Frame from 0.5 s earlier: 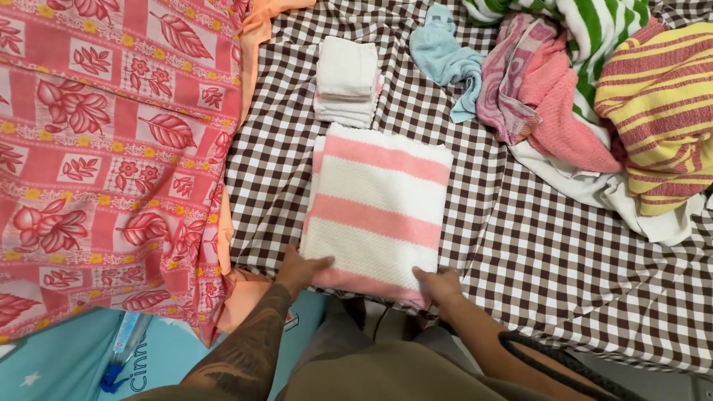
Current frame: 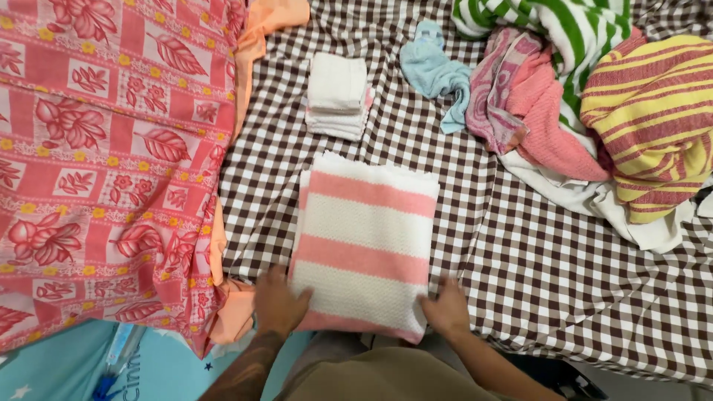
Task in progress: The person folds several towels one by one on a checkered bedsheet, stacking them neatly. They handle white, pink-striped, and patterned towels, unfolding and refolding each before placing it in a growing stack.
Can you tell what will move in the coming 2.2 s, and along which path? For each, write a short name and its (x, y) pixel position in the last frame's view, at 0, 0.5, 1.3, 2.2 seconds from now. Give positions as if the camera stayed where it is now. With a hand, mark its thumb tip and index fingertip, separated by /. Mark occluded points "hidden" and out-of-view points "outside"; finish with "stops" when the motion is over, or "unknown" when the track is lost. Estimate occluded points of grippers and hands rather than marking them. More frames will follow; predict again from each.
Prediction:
pink and white striped towel: (363, 247) (364, 244) (384, 229) (390, 205)
left hand: (316, 294)/(293, 271) (330, 228)/(307, 229) (342, 254)/(339, 229) (375, 213)/(354, 168)
right hand: (419, 293)/(434, 279) (411, 243)/(412, 249) (433, 257)/(440, 240) (419, 197)/(432, 174)

